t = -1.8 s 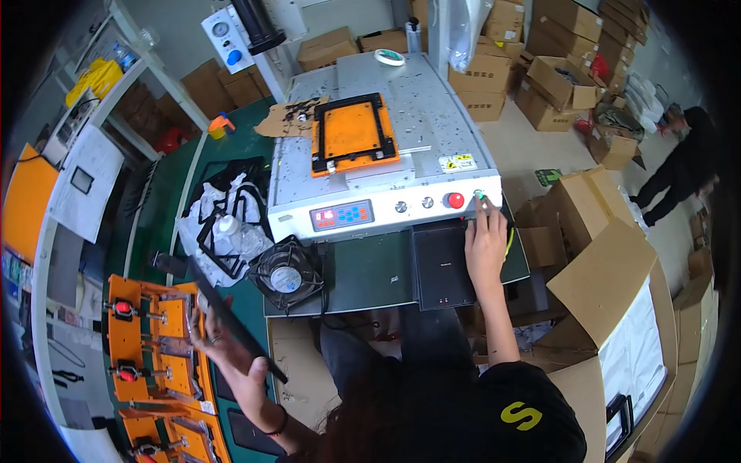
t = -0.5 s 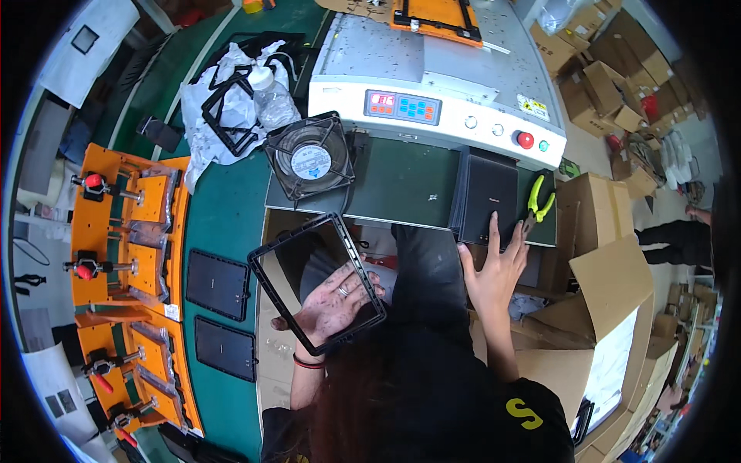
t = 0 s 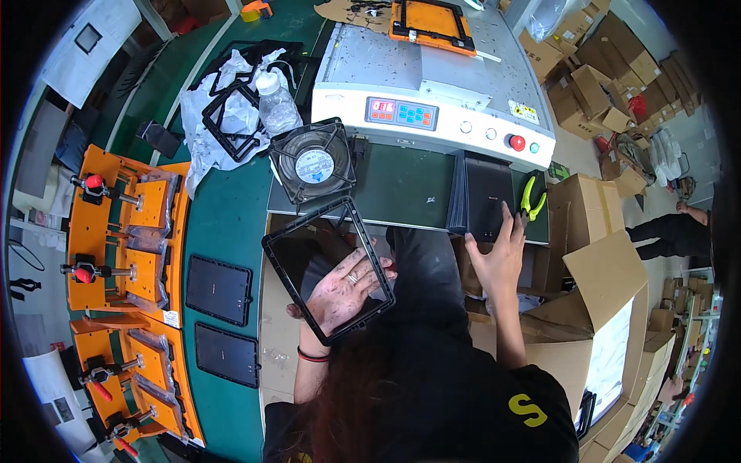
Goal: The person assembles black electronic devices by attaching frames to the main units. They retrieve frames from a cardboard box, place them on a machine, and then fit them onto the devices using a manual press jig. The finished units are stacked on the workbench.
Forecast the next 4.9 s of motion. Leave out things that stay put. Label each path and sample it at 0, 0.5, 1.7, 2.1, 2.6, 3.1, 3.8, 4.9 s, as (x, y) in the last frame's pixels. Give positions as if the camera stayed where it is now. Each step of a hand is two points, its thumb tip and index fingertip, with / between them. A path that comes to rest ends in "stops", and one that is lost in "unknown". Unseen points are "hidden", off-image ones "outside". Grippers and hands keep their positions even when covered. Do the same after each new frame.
black plastic frame: (328, 271) (341, 238) (313, 236) (229, 253) (201, 385) (226, 417) (198, 441) (186, 411)
black back panel with logo: (489, 199) (463, 210) (314, 235) (232, 251) (201, 385) (226, 417) (196, 442) (186, 411)
red-handled toggle clamp: (125, 446) (125, 446) (125, 446) (125, 446) (125, 446) (126, 450) (90, 430) (90, 430)
left hand: (338, 263)/(370, 244) (313, 283)/(375, 204) (292, 258)/(281, 232) (231, 277)/(204, 263) (214, 405)/(205, 395) (124, 445)/outside outside (214, 445)/(209, 448)
right hand: (472, 237)/(508, 205) (477, 283)/(492, 218) (366, 252)/(369, 246) (273, 246)/(280, 243) (233, 388)/(205, 378) (261, 421)/(251, 423) (223, 457)/(213, 457) (192, 421)/(183, 414)

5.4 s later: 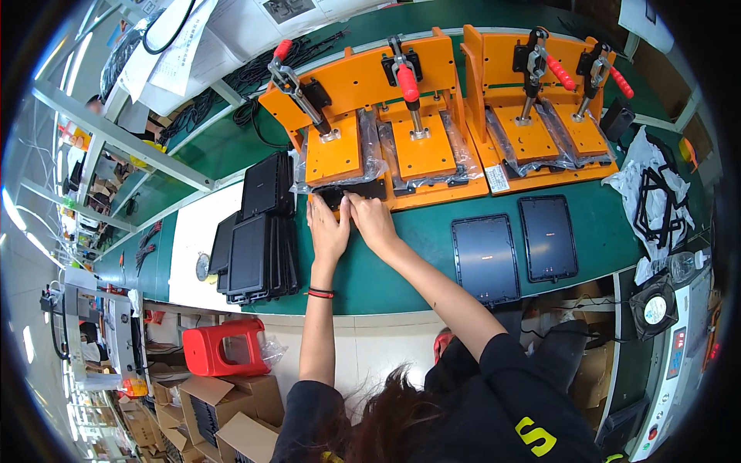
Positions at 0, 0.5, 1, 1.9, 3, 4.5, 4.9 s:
black framed tablet shell: hidden hidden hidden hidden (382, 280) (558, 228) (540, 228)
left hand: (343, 201)/(314, 192) (294, 182)/(304, 183) (293, 177)/(302, 176) (294, 142)/(317, 126) (200, 52)/(233, 31) (528, 129)/(566, 167) (530, 163)/(536, 174)
right hand: (350, 201)/(349, 193) (340, 192)/(337, 193) (344, 186)/(336, 199) (351, 184)/(344, 195) (384, 321)/(373, 329) (563, 286)/(580, 263) (546, 285)/(556, 261)

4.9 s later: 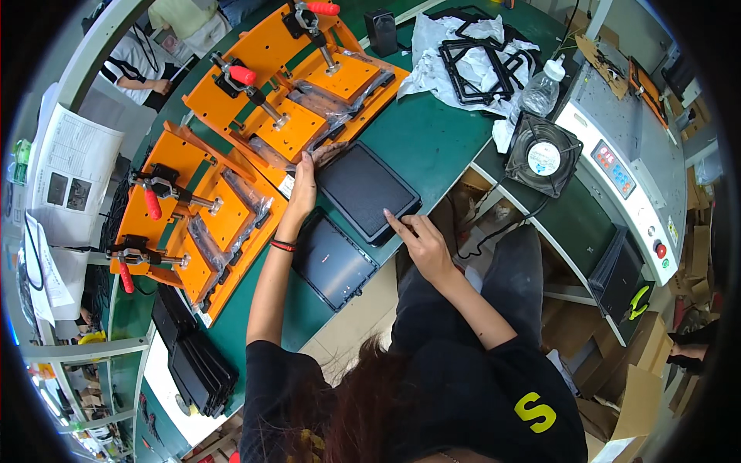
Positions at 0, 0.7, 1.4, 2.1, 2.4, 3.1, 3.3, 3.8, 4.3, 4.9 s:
black framed tablet shell: (333, 260) (333, 260) (331, 266) (368, 191) (364, 188) (390, 174) (388, 171) hidden hidden hidden
left hand: (309, 150)/(336, 147) (277, 190)/(305, 170) (273, 253)/(277, 237) (337, 162)/(324, 141) (306, 227)/(305, 203) (362, 191)/(356, 173) (349, 188)/(355, 169) (551, 299)/(566, 254) (602, 267)/(604, 264) (592, 247)/(592, 229)
right hand: (408, 232)/(393, 209) (405, 236)/(392, 213) (364, 300)/(368, 307) (387, 228)/(399, 234) (417, 170)/(420, 166) (409, 139)/(394, 139) (403, 135)/(390, 134) (599, 252)/(610, 216) outside unknown

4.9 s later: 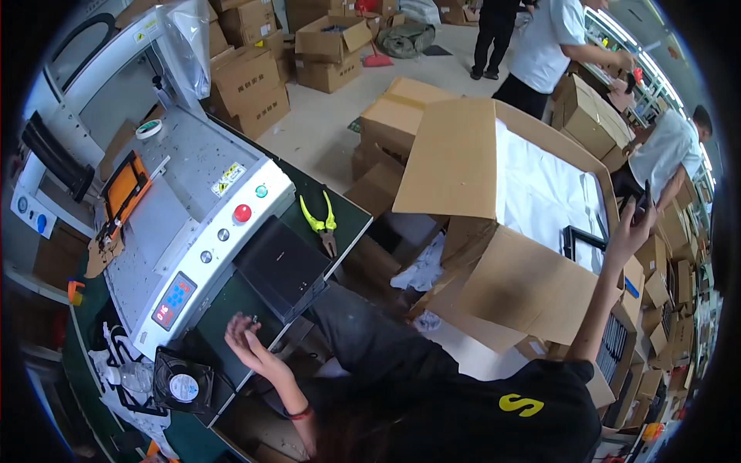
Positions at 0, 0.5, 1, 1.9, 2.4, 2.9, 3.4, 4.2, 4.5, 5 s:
black plastic frame: (125, 189) (125, 189) (125, 189) (125, 189) (125, 189) (127, 205) (78, 409) outside (226, 436) (286, 347)
black plastic frame: (640, 205) (357, 348) (336, 379) (339, 428) (329, 369) (356, 355) (188, 247) (122, 228) stops
left hand: (246, 331)/(234, 318) (300, 353)/(312, 301) (319, 389)/(338, 355) (303, 419)/(348, 407) (182, 368)/(188, 339) (146, 189)/(99, 211) (101, 422)/(61, 374) outside outside/(216, 435) (335, 384)/(250, 382)
right hand: (629, 199)/(638, 184) (333, 410)/(317, 402) (353, 429)/(335, 429) (367, 393)/(351, 398) (368, 335)/(360, 337) (397, 334)/(389, 333) (248, 266)/(237, 251) (179, 205)/(173, 190) (283, 209)/(269, 192) (305, 357)/(237, 285)

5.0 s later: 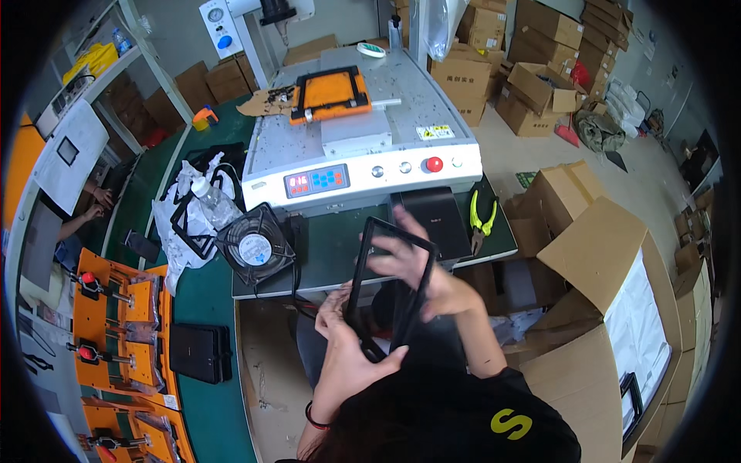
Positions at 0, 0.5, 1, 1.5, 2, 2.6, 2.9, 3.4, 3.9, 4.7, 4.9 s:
black plastic frame: (390, 289) (365, 338) (330, 334) (312, 314) (317, 309) (324, 303) (328, 303) (339, 307) (289, 305) (176, 376) (183, 398)
black back panel with logo: (438, 222) (438, 222) (438, 222) (349, 288) (337, 295) (324, 303) (326, 304) (337, 307) (285, 306) (173, 376) (181, 398)
left hand: (398, 351)/(333, 291) (363, 347)/(415, 338) (352, 341)/(380, 324) (302, 347)/(358, 290) unknown
right hand: (422, 303)/(402, 210) (390, 326)/(320, 299) (417, 252)/(455, 209) (372, 346)/(370, 278) unknown

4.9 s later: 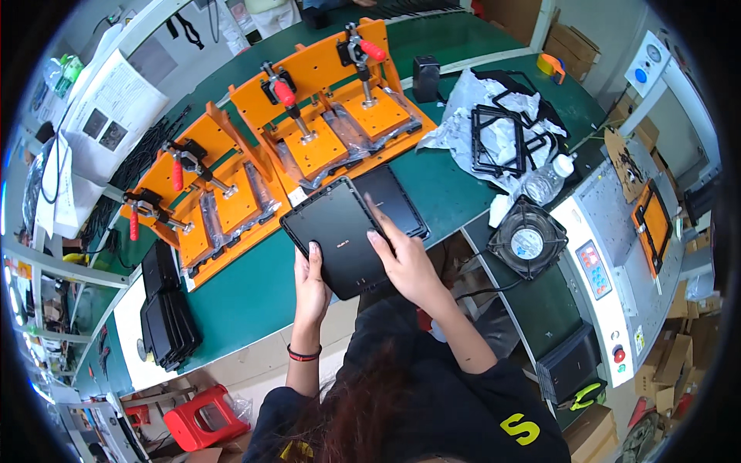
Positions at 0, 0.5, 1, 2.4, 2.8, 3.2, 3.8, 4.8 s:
black plastic frame: (342, 238) (344, 209) (383, 212) (332, 168) (327, 170) (323, 174) (316, 176) (325, 169)
black back panel with logo: (342, 238) (345, 209) (383, 212) (332, 168) (327, 170) (323, 174) (316, 176) (325, 169)
red-handled toggle clamp: (284, 93) (284, 93) (257, 20) (253, 46) stops
left hand: (308, 240)/(314, 223) (298, 205)/(309, 193) (306, 30)/(268, 13) (287, 219)/(291, 209) (289, 165)/(294, 170) (284, 157)/(284, 157) (262, 135)/(284, 125) (263, 133)/(276, 119)
right hand: (370, 237)/(374, 206) (371, 255)/(360, 235) (408, 247)/(399, 234) (330, 174)/(325, 171) (323, 165)/(324, 164) (326, 159)/(330, 161) (326, 159)/(328, 160) (337, 158)/(338, 161)

